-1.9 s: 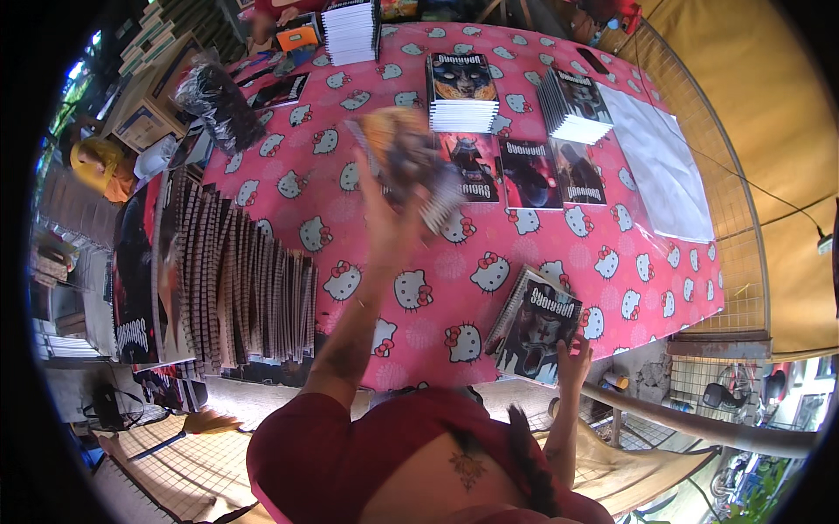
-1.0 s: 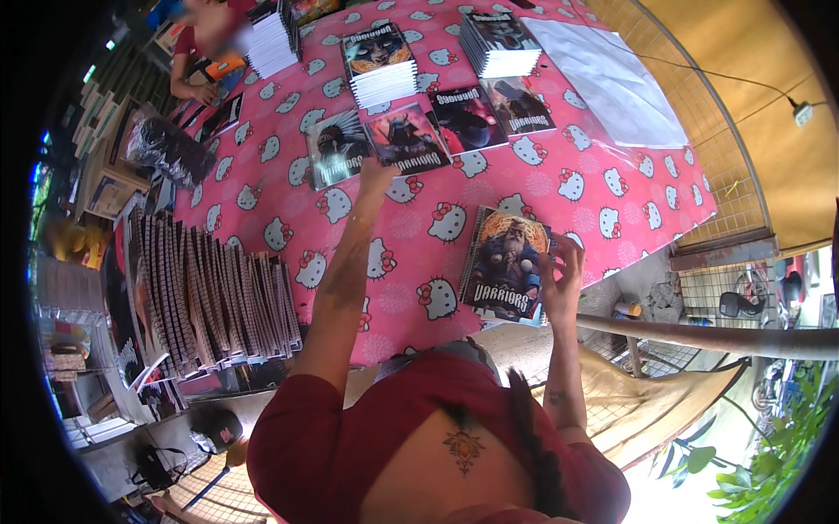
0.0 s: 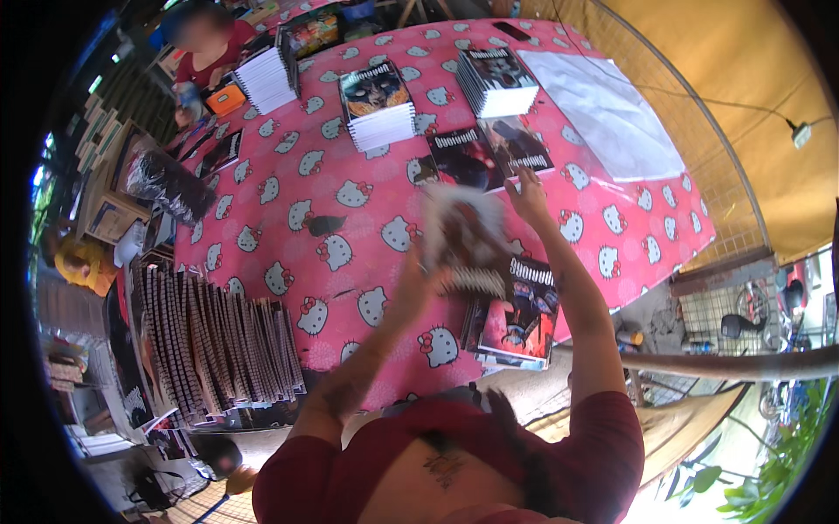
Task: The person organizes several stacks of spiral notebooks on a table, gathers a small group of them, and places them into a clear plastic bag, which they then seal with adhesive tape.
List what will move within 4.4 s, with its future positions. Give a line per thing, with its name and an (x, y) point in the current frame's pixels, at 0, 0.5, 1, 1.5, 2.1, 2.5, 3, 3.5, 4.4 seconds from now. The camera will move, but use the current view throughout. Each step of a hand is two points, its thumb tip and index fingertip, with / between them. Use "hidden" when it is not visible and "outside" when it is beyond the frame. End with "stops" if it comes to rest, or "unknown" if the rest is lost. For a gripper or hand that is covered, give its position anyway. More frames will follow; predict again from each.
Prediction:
stack of Warriors spiral notebooks: (511, 317) (511, 317) (511, 317) (511, 317) (504, 316) (417, 396) (264, 490) (156, 450) (140, 411)
notebook with feather headdress cover: (465, 240) (491, 308) (491, 308) (491, 308) hidden hidden hidden hidden hidden
notebook with dark red and black cover: (465, 159) (461, 169) (460, 198) (441, 187) (508, 287) hidden hidden hidden hidden
notebook with grey hooded figure cover: (516, 145) (532, 150) (571, 215) (523, 296) hidden hidden hidden hidden hidden
left hand: (445, 268)/(427, 233) (495, 212)/(494, 191) (490, 173)/(498, 163) (469, 207)/(466, 195) (476, 309)/(475, 293) (400, 429)/(405, 427) (275, 502)/(250, 485) (171, 463)/(160, 455) (155, 423)/(141, 408)
right hand: (507, 184)/(516, 168) (537, 182)/(532, 159) (563, 244)/(563, 224) (562, 295)/(559, 285) (530, 295)/(519, 289) (463, 344)/(443, 335) (262, 428)/(250, 435) (165, 446)/(143, 416) (150, 414)/(139, 383)

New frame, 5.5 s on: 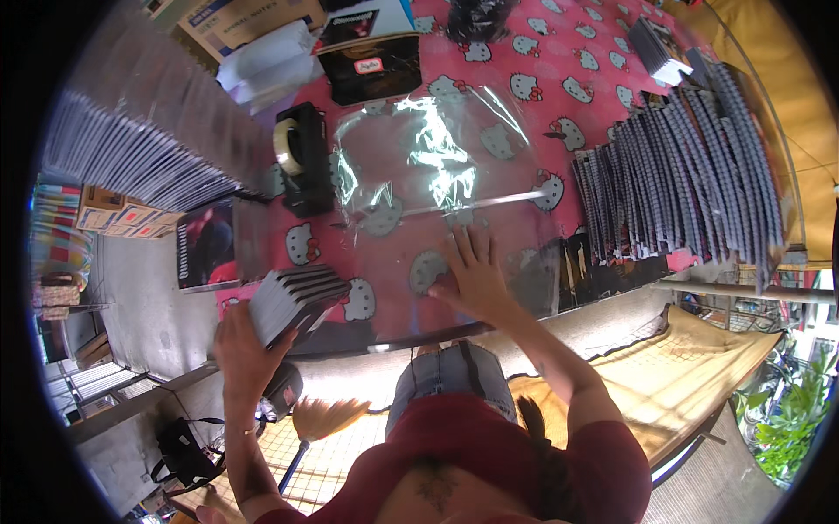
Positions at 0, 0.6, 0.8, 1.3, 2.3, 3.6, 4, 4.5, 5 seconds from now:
stack of Warriors spiral notebooks: (296, 303) (304, 308) (356, 271) (464, 200) stops
clear plastic wrapping bag: (439, 177) (439, 177) (439, 177) (439, 177) (452, 201) (453, 182) (459, 177) (453, 180) (446, 191)
left hand: (286, 333)/(251, 307) (287, 345)/(252, 317) (328, 308)/(290, 274) (444, 201)/(405, 215) (415, 292)/(413, 279) (384, 149)/(377, 137) (442, 119)/(444, 111) (465, 143)/(464, 132) (472, 209)/(472, 192)
right hand: (432, 287)/(441, 236) (431, 301)/(447, 247) (437, 280)/(442, 233) (511, 193)/(509, 200) (525, 272)/(523, 260) (440, 276)/(438, 235) (443, 274)/(439, 235) (446, 269)/(443, 227) (451, 261)/(448, 230)

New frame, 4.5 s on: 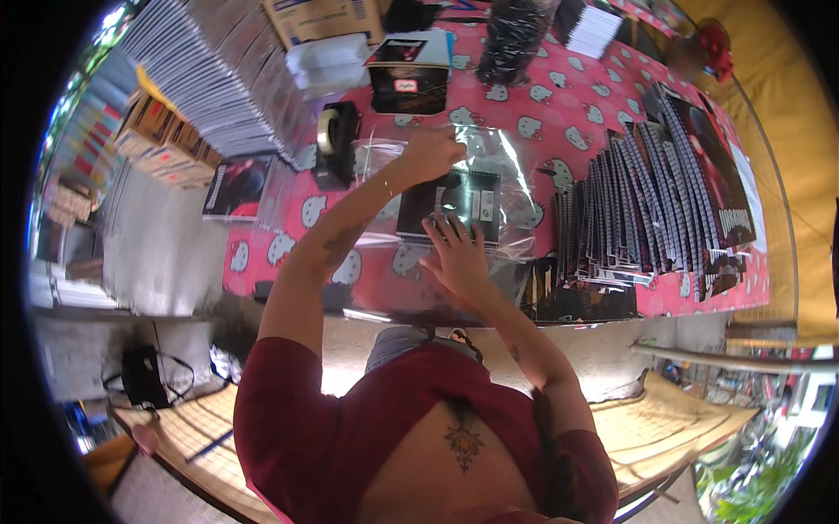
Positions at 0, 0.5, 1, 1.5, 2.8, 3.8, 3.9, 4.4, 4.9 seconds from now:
stack of Warriors spiral notebooks: (450, 206) (450, 206) (450, 206) (450, 206) (442, 209) (425, 203) (425, 203) (420, 201) (409, 207)
clear plastic wrapping bag: (448, 194) (443, 205) (445, 199) (440, 198) (442, 201) (427, 178) (422, 176) (418, 190) (407, 199)
left hand: (460, 162)/(462, 154) (456, 217)/(458, 203) (456, 225)/(454, 207) (314, 169)/(315, 172) (453, 237)/(440, 226) (376, 117)/(370, 104) (376, 130)/(371, 124) (321, 168)/(321, 170) (316, 176)/(313, 180)
right hand: (424, 261)/(428, 224) (431, 259)/(433, 232) (464, 243)/(465, 214) (461, 251)/(466, 219) (454, 204)/(458, 186) (459, 111)/(457, 86) (434, 119)/(436, 101) (356, 179)/(377, 164) (365, 180)/(375, 157)

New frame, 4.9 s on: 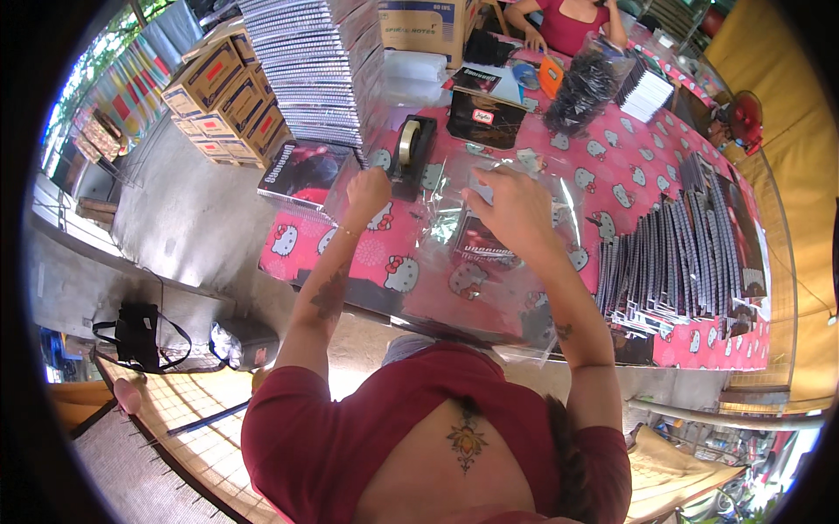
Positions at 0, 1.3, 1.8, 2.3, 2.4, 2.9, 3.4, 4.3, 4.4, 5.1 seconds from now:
stack of Warriors spiral notebooks: (496, 228) (508, 224) (500, 225) (507, 230) (511, 228) (505, 228) (497, 223) (505, 223) (502, 221) (532, 215)
clear plastic wrapping bag: (496, 220) (513, 209) (507, 215) (508, 211) (512, 212) (506, 212) (497, 209) (506, 211) (500, 209) (530, 214)
left hand: (384, 180)/(380, 183) (493, 179)/(500, 174) (523, 185)/(519, 157) (488, 181)/(493, 168) (486, 203)/(493, 177) (489, 207)/(494, 178) (394, 169)/(386, 168) (506, 181)/(495, 173) (499, 190)/(489, 194) (513, 222)/(507, 178)
right hand: (467, 194)/(476, 175) (567, 201)/(588, 169) (515, 242)/(509, 209) (530, 197)/(517, 167) (531, 220)/(525, 193) (521, 213)/(527, 196) (519, 196)/(517, 186) (522, 199)/(520, 184) (519, 198)/(518, 180) (523, 258)/(493, 248)

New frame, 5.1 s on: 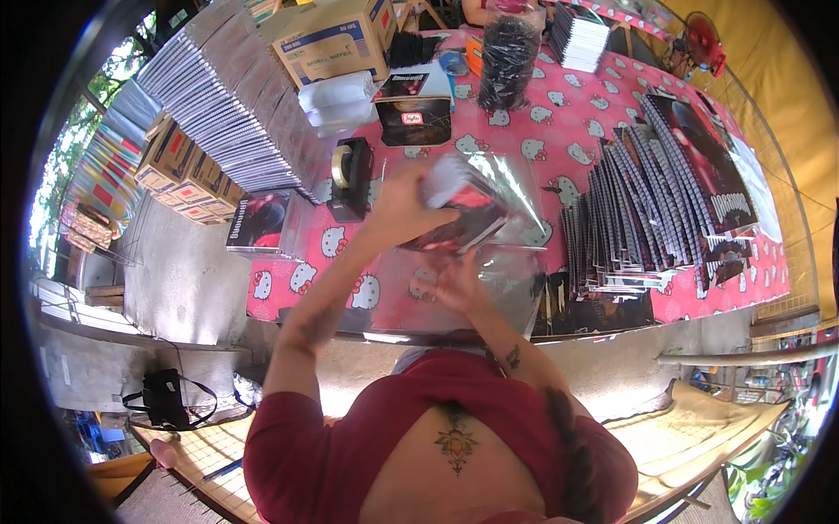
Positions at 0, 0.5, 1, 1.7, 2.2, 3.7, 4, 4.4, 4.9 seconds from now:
stack of Warriors spiral notebooks: (459, 206) (454, 229) (434, 233) (426, 229) (446, 235) stops
clear plastic wrapping bag: (459, 206) (448, 209) (426, 224) (418, 220) (442, 221) (443, 216) (443, 222) (442, 211) (441, 220)
left hand: (443, 218)/(427, 177) (414, 200)/(406, 177) (334, 200)/(336, 200) (394, 189)/(400, 177) (450, 194)/(457, 190) (456, 198)/(463, 191) (464, 201)/(470, 169) (425, 179)/(426, 163) (425, 221)/(432, 196)
right hand: (467, 250)/(438, 248) (486, 194)/(485, 177) (413, 210)/(421, 195) (405, 223)/(411, 196) (473, 252)/(469, 217) (463, 263)/(445, 227) (456, 248)/(447, 218) (447, 180)/(452, 165) (466, 232)/(457, 183)

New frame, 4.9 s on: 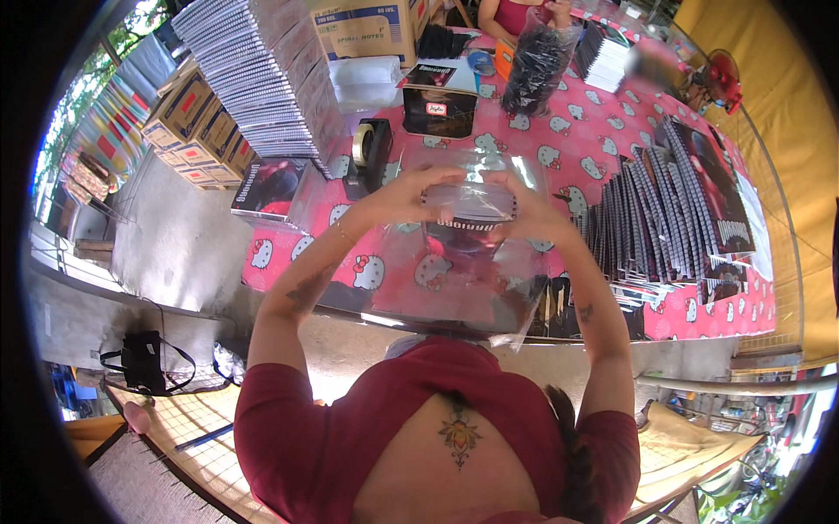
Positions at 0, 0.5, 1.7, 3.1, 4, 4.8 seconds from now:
stack of Warriors spiral notebooks: (468, 219) (467, 224) (471, 218) (304, 190) (271, 172) (271, 172)
clear plastic wrapping bag: (468, 207) (472, 208) (473, 207) (304, 190) (278, 175) (278, 175)
bunch of spiral notebooks with red and black top cover: (708, 190) (708, 190) (708, 190) (708, 190) (696, 184) (647, 161)
left hand: (452, 206)/(463, 183) (471, 203)/(466, 181) (352, 193)/(354, 195) (286, 207)/(273, 201) (606, 181)/(626, 145) (625, 232)/(654, 202)
right hand: (488, 224)/(487, 175) (493, 209)/(494, 189) (493, 189)/(493, 174) (519, 230)/(525, 170) (743, 200)/(732, 193) (752, 164)/(730, 146)

